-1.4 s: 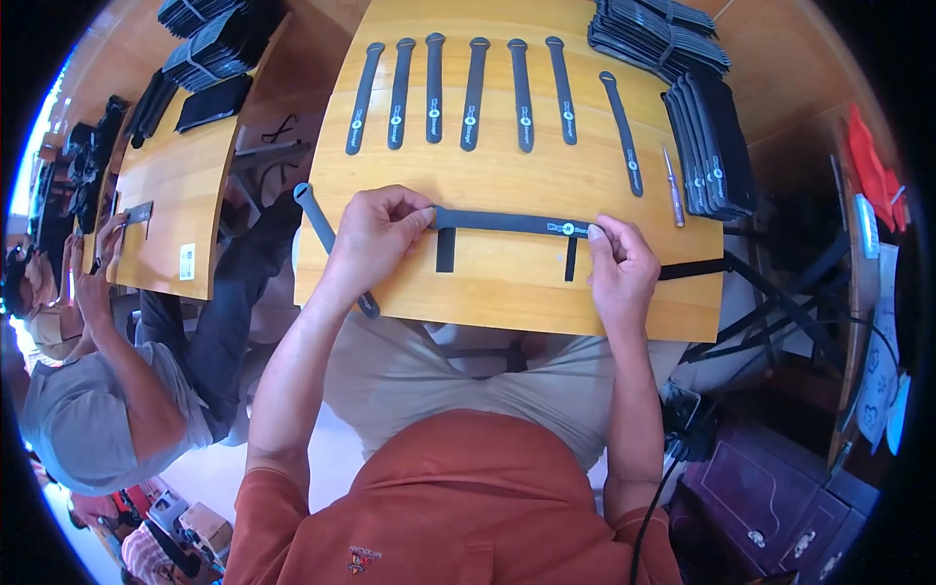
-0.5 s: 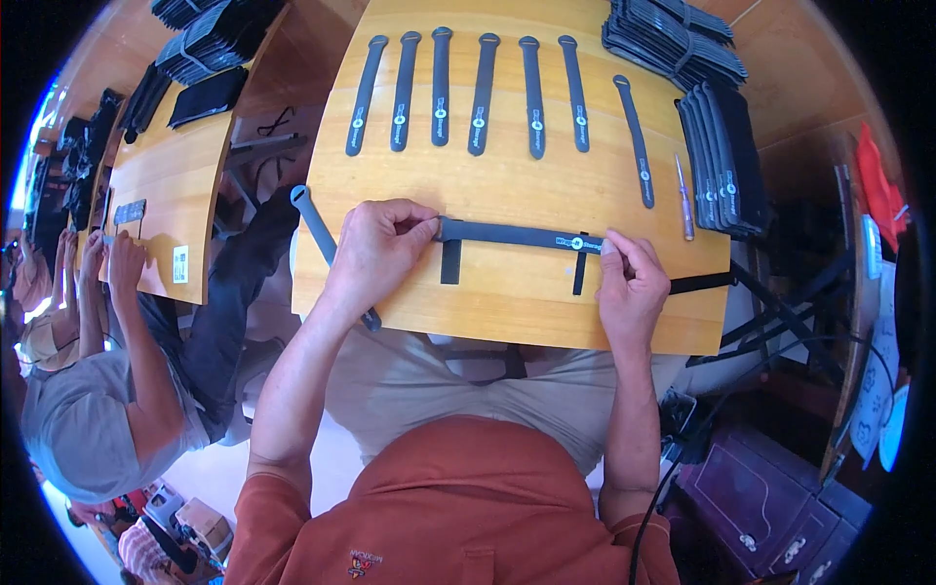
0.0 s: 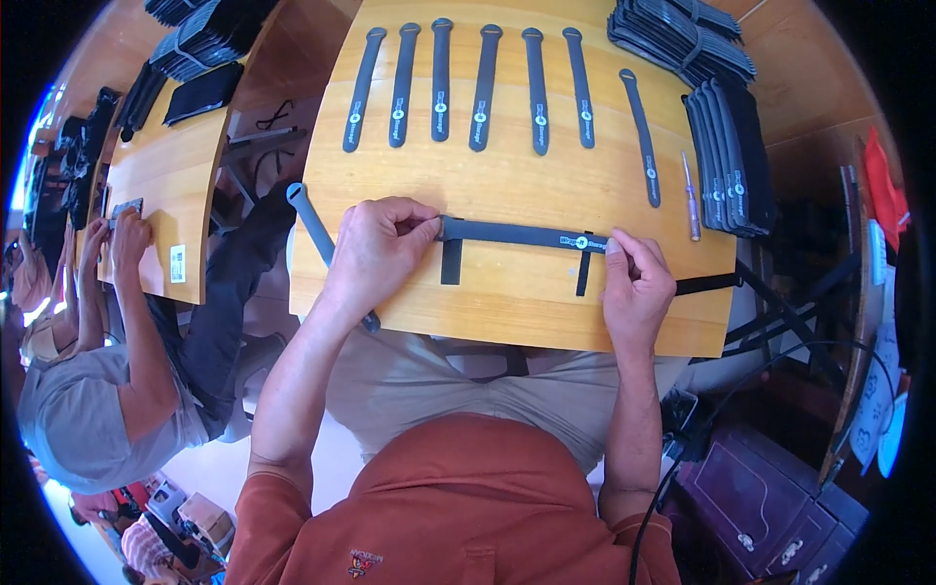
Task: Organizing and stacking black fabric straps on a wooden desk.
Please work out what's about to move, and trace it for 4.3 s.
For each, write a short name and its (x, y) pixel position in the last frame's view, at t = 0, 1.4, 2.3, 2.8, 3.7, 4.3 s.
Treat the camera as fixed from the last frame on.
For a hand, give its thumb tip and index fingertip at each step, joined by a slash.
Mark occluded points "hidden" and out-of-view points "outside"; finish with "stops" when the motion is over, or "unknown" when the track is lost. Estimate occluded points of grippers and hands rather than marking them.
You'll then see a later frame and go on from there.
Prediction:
left hand: (433, 225)/(431, 221) (433, 226)/(427, 221) (431, 223)/(430, 216) (433, 224)/(435, 214) (466, 226)/(449, 223) (461, 228)/(448, 223)
right hand: (612, 243)/(613, 234) (613, 243)/(613, 231) (610, 243)/(611, 233) (611, 242)/(611, 231) (602, 247)/(603, 228) (536, 278)/(569, 229)

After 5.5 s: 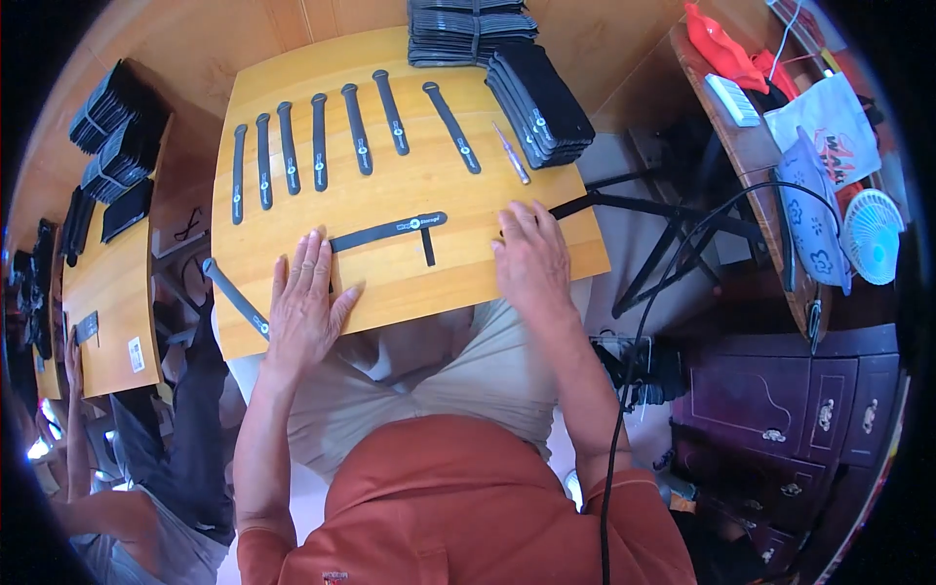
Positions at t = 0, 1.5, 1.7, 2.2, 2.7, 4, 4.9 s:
black fabric strap with logo: (560, 211) (397, 282) (392, 265) (380, 248) stops
left hand: (353, 288)/(322, 242) (335, 308)/(335, 307) (322, 288)/(321, 290) (310, 263)/(316, 259) (311, 267)/(311, 266) stops
right hand: (498, 237)/(502, 215) (479, 249)/(478, 246) (474, 237)/(475, 235) (460, 229)/(461, 223) stops

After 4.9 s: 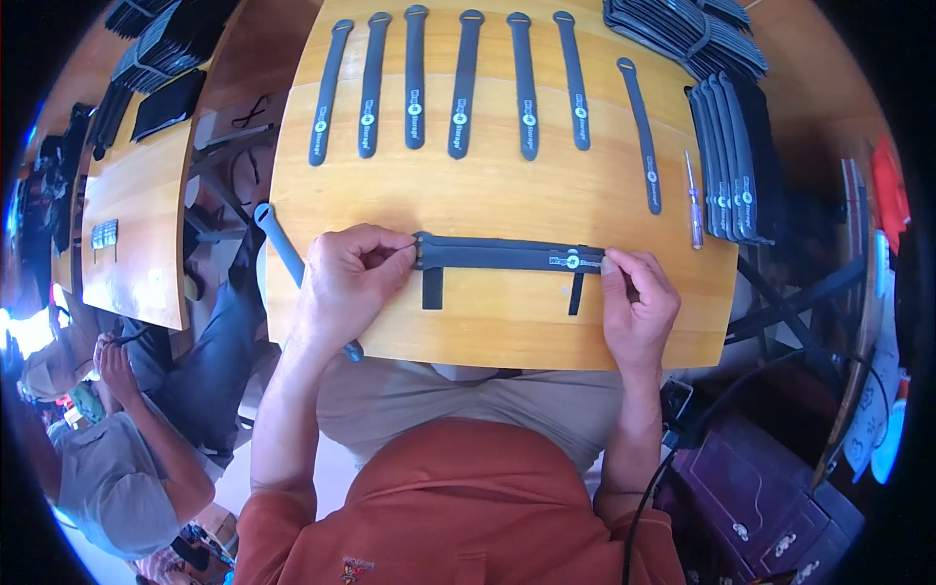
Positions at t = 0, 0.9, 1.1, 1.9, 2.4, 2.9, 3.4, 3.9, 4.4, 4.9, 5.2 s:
black fabric strap with logo: (297, 273) (297, 273) (297, 273) (297, 273) (297, 273) (297, 273) (297, 273) (297, 273) (297, 273) (335, 384) (398, 398)
left hand: (409, 254)/(405, 248) (401, 254)/(399, 249) (410, 255)/(407, 247) (405, 255)/(404, 248) (406, 253)/(406, 247) (410, 252)/(418, 238) (470, 302)/(469, 240) (437, 307)/(416, 237) (352, 388)/(340, 365) (354, 358)/(385, 352) (328, 342)/(360, 332)
right hand: (607, 261)/(610, 253) (603, 263)/(605, 255) (609, 262)/(610, 256) (605, 262)/(606, 255) (603, 262)/(604, 252) (604, 255)/(601, 242) (509, 290)/(519, 239) (558, 287)/(573, 239) (379, 357)/(359, 330) (428, 418)/(403, 418) (478, 422)/(473, 417)

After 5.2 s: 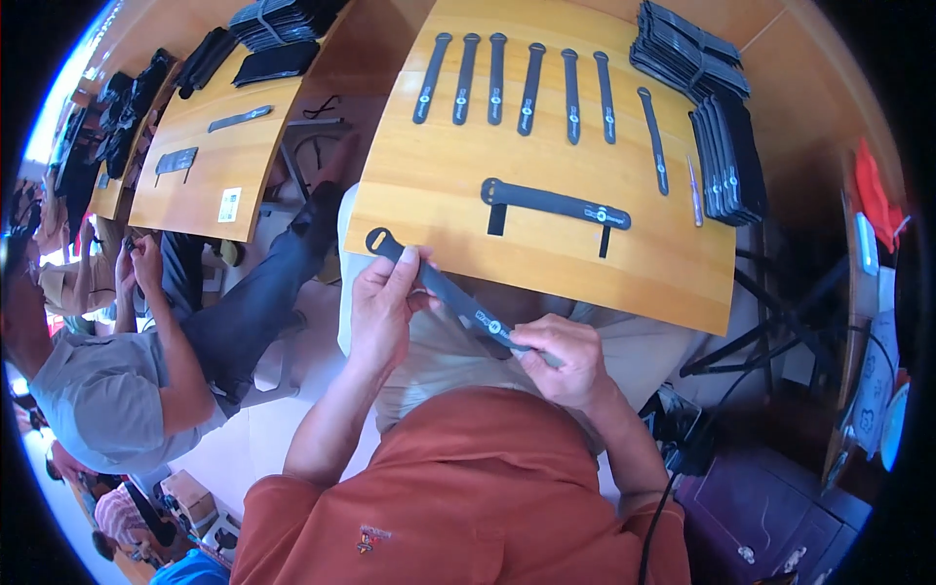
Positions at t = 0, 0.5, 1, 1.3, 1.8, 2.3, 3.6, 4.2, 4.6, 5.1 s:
black fabric strap with logo: (458, 301) (526, 250) (554, 212) (555, 215) (554, 217) stops
left hand: (405, 249)/(430, 253) (441, 222)/(448, 225) (477, 186)/(483, 191) (481, 196)/(481, 199) (478, 202)/(477, 205) (469, 206)/(471, 207) stops
right hand: (518, 349)/(517, 337) (601, 277)/(605, 266) (628, 235)/(629, 224) (628, 236)/(627, 224) (628, 238)/(627, 226) (624, 238)/(625, 229) stops

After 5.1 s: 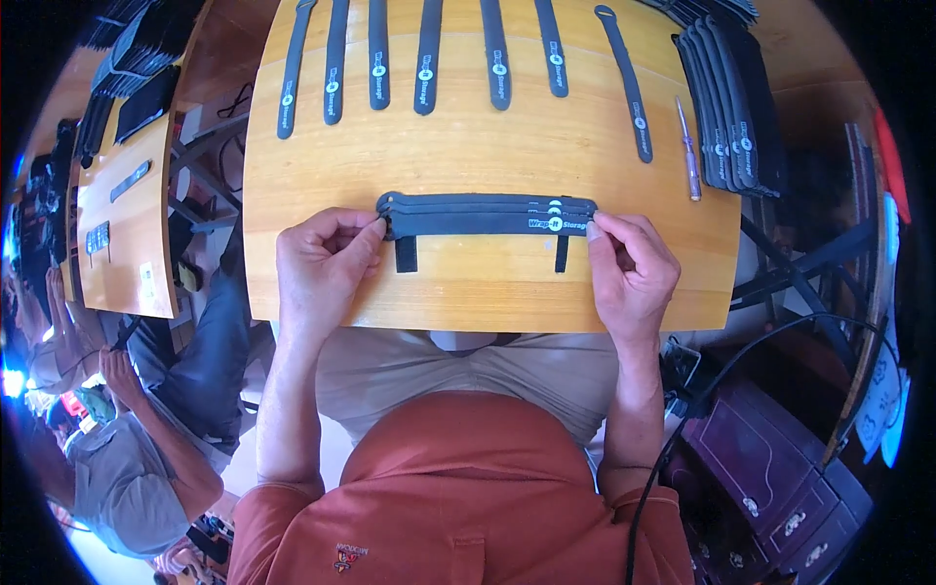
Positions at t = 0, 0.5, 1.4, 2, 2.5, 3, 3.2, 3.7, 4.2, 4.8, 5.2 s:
left hand: (378, 225)/(380, 224) (382, 224)/(383, 223) (378, 224)/(379, 222) (383, 219)/(384, 222) (382, 219)/(385, 221) (382, 216)/(385, 218) (384, 213)/(385, 213) (388, 229)/(377, 207) (417, 278)/(397, 209) (408, 278)/(394, 210) (409, 273)/(394, 208)
right hand: (594, 229)/(597, 219) (597, 227)/(598, 219) (593, 228)/(594, 220) (595, 227)/(594, 220) (594, 227)/(595, 218) (560, 239)/(569, 214) (485, 259)/(503, 210) (483, 260)/(505, 206) (482, 258)/(505, 201) (533, 250)/(571, 187) (625, 146)/(641, 137)

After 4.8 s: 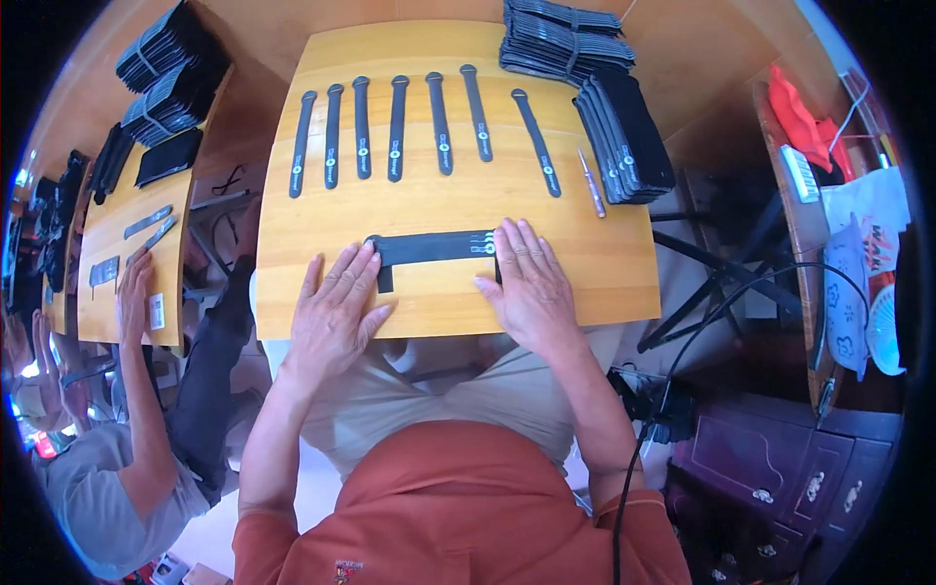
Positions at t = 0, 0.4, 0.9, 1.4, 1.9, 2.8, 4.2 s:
black fabric strap with logo: (538, 140) (537, 137) (551, 143) (453, 371) (448, 298) (444, 258) (444, 258)
left hand: (385, 309)/(374, 256) (386, 306)/(374, 254) (387, 307)/(374, 259) (412, 350)/(424, 324) (376, 314)/(380, 311) (367, 269)/(371, 264) (368, 269)/(369, 272)
right hand: (480, 280)/(504, 230) (541, 192)/(554, 184) (577, 210)/(573, 196) (493, 409)/(490, 391) (534, 286)/(529, 274) (527, 258)/(526, 247) (528, 254)/(529, 246)

